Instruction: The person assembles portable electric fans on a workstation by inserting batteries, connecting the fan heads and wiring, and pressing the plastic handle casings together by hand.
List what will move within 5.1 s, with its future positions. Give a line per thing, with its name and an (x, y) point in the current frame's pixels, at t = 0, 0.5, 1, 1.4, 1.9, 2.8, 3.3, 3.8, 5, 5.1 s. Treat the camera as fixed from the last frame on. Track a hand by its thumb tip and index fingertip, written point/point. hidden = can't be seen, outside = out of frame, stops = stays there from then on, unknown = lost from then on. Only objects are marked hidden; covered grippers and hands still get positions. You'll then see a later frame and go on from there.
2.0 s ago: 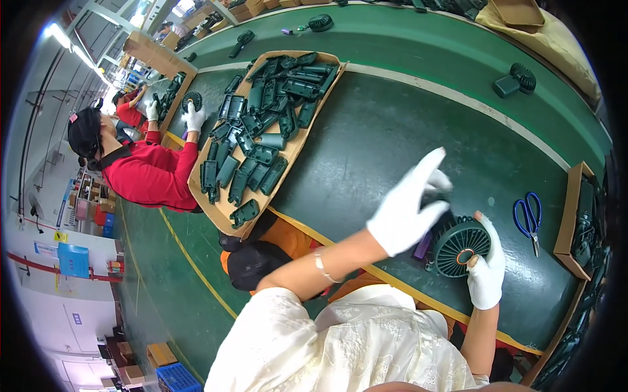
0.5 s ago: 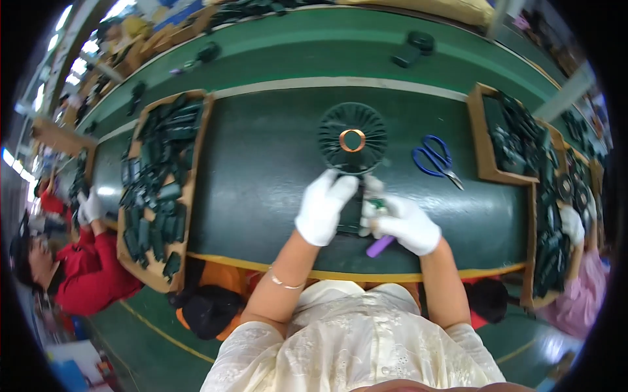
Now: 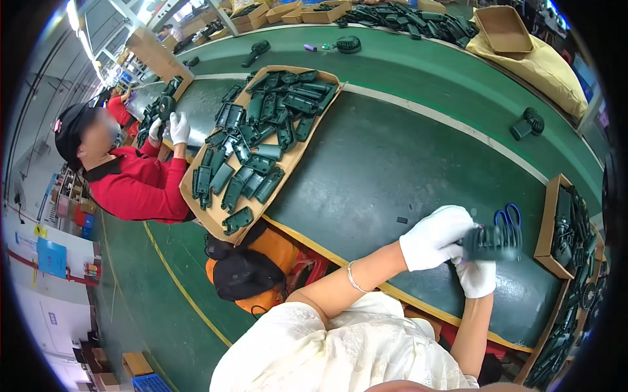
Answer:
dark green round fan head with copper ring: (491, 244) (495, 229) (464, 195) (464, 198) (463, 198) (432, 163) (445, 172) (440, 167) (449, 167) (446, 165)
purple wired battery: (470, 267) (494, 255) (474, 251) (477, 243) (469, 250) (458, 224) (438, 224) (428, 223) (438, 221) (438, 222)
dark green handle casing shell: (458, 238) (463, 239) (434, 249) (435, 250) (436, 249) (434, 226) (431, 222) (431, 225) (442, 224) (441, 223)
left hand: (461, 244)/(472, 227) (466, 247)/(472, 228) (455, 221)/(455, 230) (453, 215)/(456, 232) (452, 215)/(456, 229) (437, 198)/(437, 202) (439, 199)/(441, 206) (433, 193)/(438, 197) (442, 221)/(452, 199) (440, 216)/(451, 197)
right hand: (479, 243)/(474, 230) (474, 245)/(483, 233) (459, 242)/(464, 234) (459, 237)/(463, 229) (457, 239)/(459, 231) (458, 238)/(469, 216) (434, 254)/(430, 246) (426, 245)/(452, 217) (447, 235)/(441, 232) (451, 233)/(442, 229)

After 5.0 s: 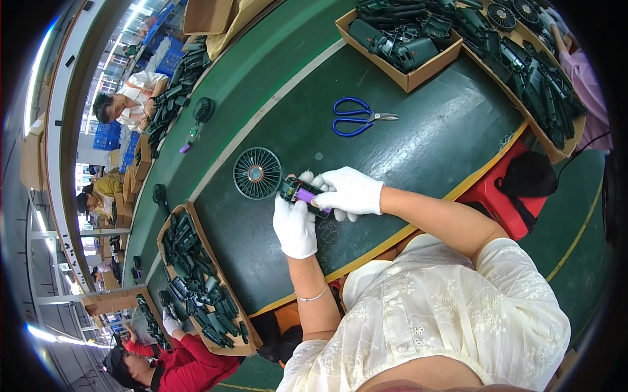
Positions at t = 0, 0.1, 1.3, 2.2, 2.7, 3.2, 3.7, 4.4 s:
dark green round fan head with copper ring: (257, 173) (256, 174) (271, 165) (273, 160) (261, 177) (277, 176) (271, 164) (290, 174)
purple wired battery: (307, 197) (309, 197) (319, 186) (323, 191) hidden hidden hidden hidden
dark green handle casing shell: (306, 200) (305, 199) (319, 191) (316, 187) (301, 204) (315, 207) (314, 205) (320, 200)
dark green handle cover: hidden hidden (405, 46) (315, 184) (303, 194) (316, 202) (314, 202) (322, 198)
left hand: (301, 200)/(292, 177) (298, 199)/(291, 176) (310, 194)/(302, 171) (307, 190)/(299, 171) (290, 193)/(284, 174) (297, 202)/(299, 181) (286, 203)/(301, 173) (320, 205)/(316, 179)
right hand: (315, 202)/(317, 201) (315, 197)/(316, 198) (411, 58)/(401, 45) (326, 194)/(307, 169) (317, 207)/(294, 191) (322, 217)/(323, 211) (314, 204)/(319, 219) (314, 217)/(310, 192)

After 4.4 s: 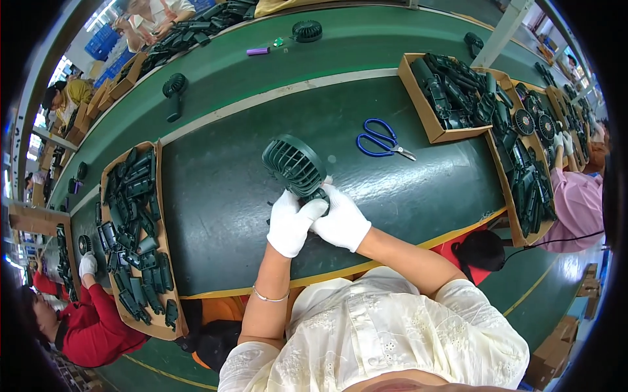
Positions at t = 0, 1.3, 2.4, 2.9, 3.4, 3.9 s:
dark green round fan head with copper ring: (294, 165) (303, 148) (310, 135) (296, 63) (335, 29) (335, 29)
dark green handle casing shell: (316, 203) (345, 196) (345, 190) (308, 100) hidden hidden
dark green handle cover: (319, 201) (347, 197) (347, 188) (310, 101) hidden hidden
purple wired battery: (258, 51) (258, 51) (258, 51) (258, 51) (258, 51) (341, 37)
left hand: (319, 207)/(321, 180) (283, 179)/(311, 180) (281, 184)/(295, 170) (279, 97)/(260, 98) (314, 47)/(307, 29) (329, 43)/(325, 35)
right hand: (301, 217)/(304, 191) (306, 219)/(300, 223) (307, 202)/(303, 223) (295, 233)/(293, 240) (280, 247)/(270, 245) (264, 237)/(259, 221)

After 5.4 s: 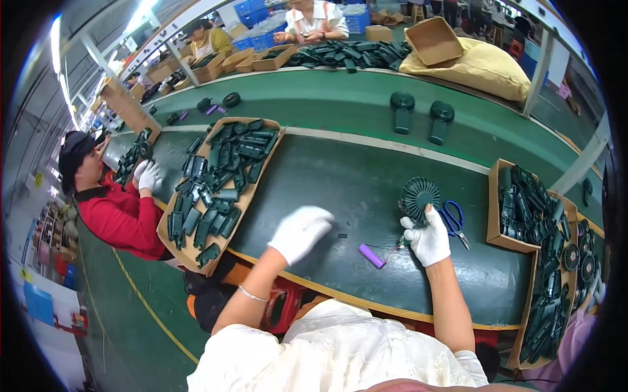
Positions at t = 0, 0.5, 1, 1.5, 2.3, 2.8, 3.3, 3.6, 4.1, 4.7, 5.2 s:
dark green round fan head with copper ring: (420, 198) (423, 200) (417, 209) (425, 208) (404, 201) (363, 175) (340, 173) (368, 204) (373, 187) (395, 204) (397, 207)
purple wired battery: (372, 256) (372, 256) (372, 256) (372, 256) (372, 256) (396, 245) (417, 228) (426, 225) (434, 223) (428, 226) (413, 235)
dark green handle casing shell: hidden hidden (219, 180) (388, 212) (384, 238) (368, 224) (370, 227) (383, 235) (383, 239) (381, 246) (381, 247)
left hand: (322, 225)/(325, 219) (229, 201)/(209, 193) (227, 184)/(213, 171) (390, 209)/(396, 199) (393, 222)/(392, 221) (366, 197)/(375, 195) (360, 201)/(375, 196) (382, 224)/(384, 212) (384, 213)/(393, 212) (389, 218)/(397, 226) (385, 214)/(396, 228)
right hand: (431, 203)/(416, 200) (440, 202)/(417, 198) (428, 214)/(406, 203) (419, 216)/(415, 205) (399, 227)/(398, 223) (387, 248)/(383, 242) (396, 229)/(392, 225) (403, 224)/(402, 215) (409, 221)/(413, 213) (406, 224)/(408, 217) (398, 232)/(396, 224)

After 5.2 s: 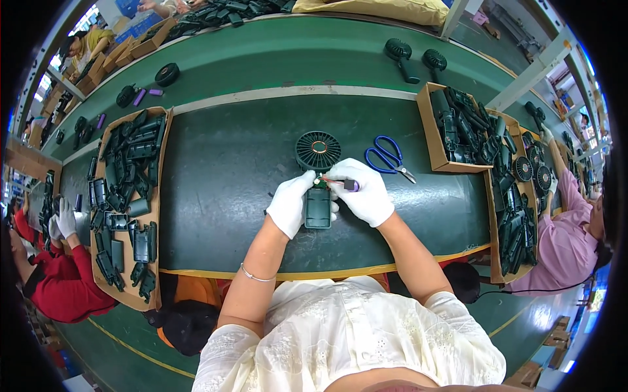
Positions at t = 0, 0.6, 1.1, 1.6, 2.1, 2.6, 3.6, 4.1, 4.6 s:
dark green round fan head with copper ring: (318, 152) (319, 149) (302, 142) (280, 136) (284, 135) (285, 135) (280, 135) (263, 135) (285, 135)
purple wired battery: (350, 185) (339, 197) (338, 189) (323, 181) (306, 189) (307, 189) (300, 189) (303, 182) (316, 184)
dark green handle casing shell: (317, 208) (321, 207) (316, 200) (304, 191) (304, 193) (305, 193) (303, 191) (302, 185) (314, 188)
left hand: (310, 171)/(327, 182) (307, 171)/(323, 174) (311, 171)/(318, 169) (290, 161)/(301, 163) (295, 162)/(304, 164) (296, 164)/(305, 164) (286, 159)/(298, 162) (284, 158)/(296, 158) (300, 164)/(306, 161)
right hand: (331, 185)/(326, 178) (335, 195)/(325, 185) (331, 193)/(325, 173) (325, 205)/(317, 195) (311, 215)/(304, 205) (305, 219)/(305, 206) (294, 213)/(311, 168) (318, 189)/(320, 169) (320, 183)/(324, 184)

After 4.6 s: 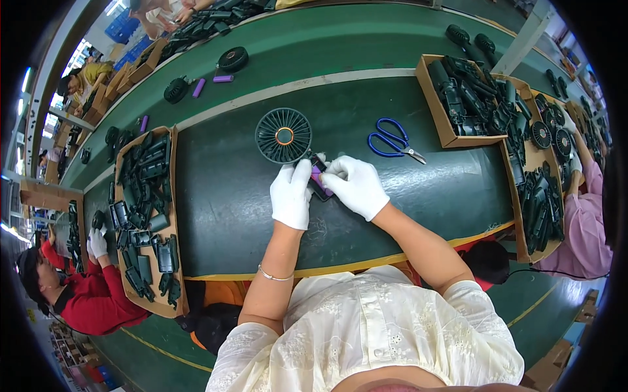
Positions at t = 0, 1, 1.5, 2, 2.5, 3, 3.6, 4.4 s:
dark green round fan head with copper ring: (284, 135) (289, 133) (275, 128) (265, 134) (264, 129) (290, 128) (276, 129) (259, 136)
purple wired battery: (321, 179) (326, 179) (319, 171) (313, 168) (314, 167) (331, 177) (322, 169) (314, 165)
dark green handle casing shell: (320, 183) (325, 182) (317, 174) (312, 172) (313, 170) (327, 181) (319, 173) (313, 168)
dark green handle cover: hidden (438, 77) (338, 157) (345, 167) (340, 170) hidden hidden (347, 175)
left hand: (302, 161)/(309, 157) (316, 171)/(317, 156) (305, 168)/(307, 150) (298, 166)/(299, 153) (300, 165)/(300, 147) (317, 172)/(316, 161) (312, 169)/(311, 158) (301, 162)/(298, 152)
right hand: (325, 177)/(331, 178) (439, 94)/(443, 72) (366, 182)/(353, 156) (353, 181)/(348, 155) (349, 167)/(344, 159) (331, 156)/(330, 147) (327, 180)/(333, 169) (355, 185)/(353, 163)

